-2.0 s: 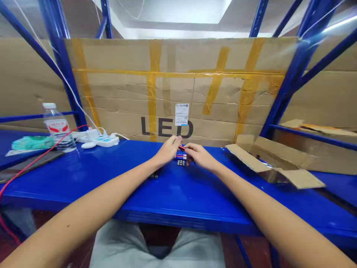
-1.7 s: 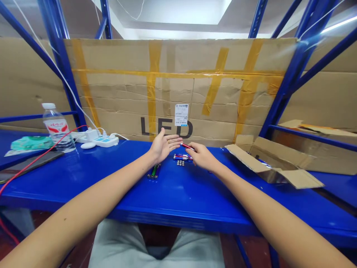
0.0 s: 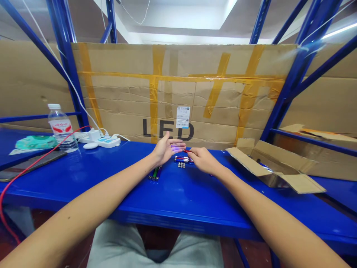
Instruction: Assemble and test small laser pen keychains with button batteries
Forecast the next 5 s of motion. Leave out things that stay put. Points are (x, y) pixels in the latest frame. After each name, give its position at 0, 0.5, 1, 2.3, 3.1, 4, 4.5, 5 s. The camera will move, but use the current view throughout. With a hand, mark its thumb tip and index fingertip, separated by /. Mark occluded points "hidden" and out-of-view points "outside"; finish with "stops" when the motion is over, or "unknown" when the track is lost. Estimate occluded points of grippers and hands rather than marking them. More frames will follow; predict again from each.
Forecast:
left hand: (169, 131)/(184, 141) (167, 131)/(180, 138) (167, 130)/(180, 138) (168, 132)/(181, 141) (169, 131)/(181, 140) (182, 150)/(181, 150) (182, 151)/(185, 151) (182, 150)/(184, 149)
right hand: (188, 152)/(192, 161) (188, 152)/(193, 161) (189, 152)/(190, 160) (190, 152)/(194, 160) (189, 154)/(192, 162) (193, 150)/(192, 149) stops

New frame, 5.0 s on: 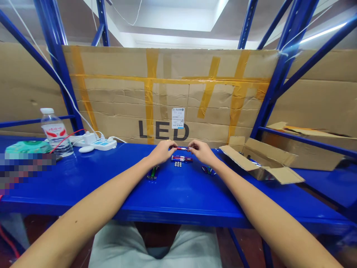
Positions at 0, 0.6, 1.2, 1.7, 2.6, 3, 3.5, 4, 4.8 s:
red laser pen: (182, 149) (181, 153) stops
blue-purple laser pen: (156, 172) (156, 172) (156, 172) (156, 172) (162, 174) (181, 170) (189, 154) (188, 155) (186, 159)
small silver pen cap: hidden hidden hidden hidden hidden (169, 175) (179, 175) stops
button battery: hidden hidden hidden hidden hidden hidden (178, 164) (177, 164) (177, 154)
left hand: (177, 149)/(179, 149) (174, 153)/(177, 152) (173, 154)/(177, 154) (167, 154)/(168, 154) (159, 169)/(158, 164) (168, 175)/(165, 167) (175, 162)/(177, 164) (174, 165)/(175, 167) (174, 158)/(175, 157)
right hand: (189, 149)/(189, 148) (190, 153)/(186, 153) (190, 153)/(184, 155) (194, 152)/(185, 150) (167, 170)/(163, 175) (184, 180)/(183, 177) (190, 157)/(193, 155) (189, 159)/(192, 157) (186, 165)/(185, 162)

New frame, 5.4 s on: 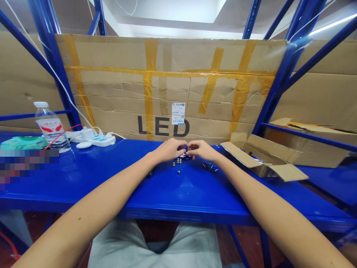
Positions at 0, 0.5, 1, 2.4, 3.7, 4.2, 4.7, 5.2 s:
small silver pen cap: (178, 172) (178, 172) (178, 172) (178, 172) (179, 175) (185, 147) (185, 142) (185, 143)
left hand: (186, 150)/(189, 149) (170, 160)/(175, 163) (173, 163)/(176, 164) (175, 170)/(174, 166) (178, 175)/(179, 174) (182, 147)/(186, 149) (185, 143)/(186, 141) (184, 144)/(184, 140)
right hand: (186, 155)/(187, 152) (189, 159)/(186, 157) (189, 162)/(185, 160) (190, 161)/(186, 160) (188, 159)/(187, 157) (186, 155)/(183, 154) (189, 148)/(189, 145) (188, 146)/(185, 145)

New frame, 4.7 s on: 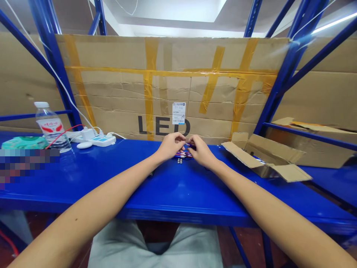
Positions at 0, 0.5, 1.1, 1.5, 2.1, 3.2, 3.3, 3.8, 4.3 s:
right hand: (190, 148)/(189, 145) (189, 146)/(186, 145) (188, 150)/(188, 145) (187, 146)/(186, 150) (188, 148)/(188, 149) (192, 148)/(191, 147) (192, 147)/(192, 147) (190, 146)/(188, 147) (189, 148)/(195, 152)

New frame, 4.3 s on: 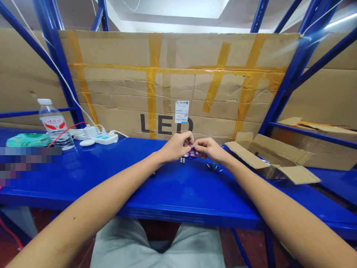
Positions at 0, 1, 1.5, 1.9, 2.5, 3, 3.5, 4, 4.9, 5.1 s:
blue-purple laser pen: (193, 148) (192, 146) (191, 150) (190, 147) (190, 146) (183, 147) (186, 142) (184, 139) (191, 141) (191, 141)
keychain end cap: hidden hidden hidden hidden (199, 164) (191, 148) (190, 142) (187, 139) hidden hidden
left hand: (190, 147)/(192, 145) (189, 144)/(191, 143) (193, 160)/(195, 143) (192, 157)/(191, 141) (195, 157)/(192, 142) (188, 144)/(191, 140) (191, 143)/(183, 145) (188, 142)/(182, 146) (190, 143)/(189, 146) (189, 143)/(189, 145)
right hand: (193, 147)/(199, 152) (191, 144)/(193, 151) (189, 143)/(193, 147) (204, 151)/(206, 154) (200, 163)/(205, 162) (189, 148)/(194, 146) (191, 145)/(188, 144) (190, 147)/(183, 140) (193, 142)/(190, 140) (193, 142)/(190, 140)

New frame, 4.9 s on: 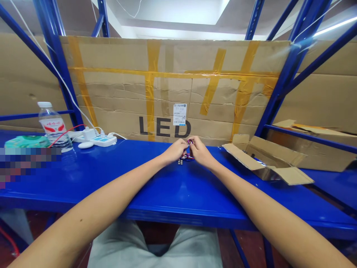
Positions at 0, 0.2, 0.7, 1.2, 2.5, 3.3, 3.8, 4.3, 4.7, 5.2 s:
left hand: (187, 145)/(186, 148) (187, 145)/(186, 147) (185, 143)/(185, 145) (183, 146)/(182, 146) (165, 125)/(181, 134) (166, 126)/(182, 135) stops
right hand: (191, 144)/(188, 142) (191, 144)/(187, 142) (189, 145)/(186, 142) (189, 149)/(189, 144) (186, 150)/(186, 154) (185, 150)/(187, 152) (188, 147)/(186, 149) (189, 148)/(188, 152) (190, 148)/(186, 152) (189, 148)/(190, 154)

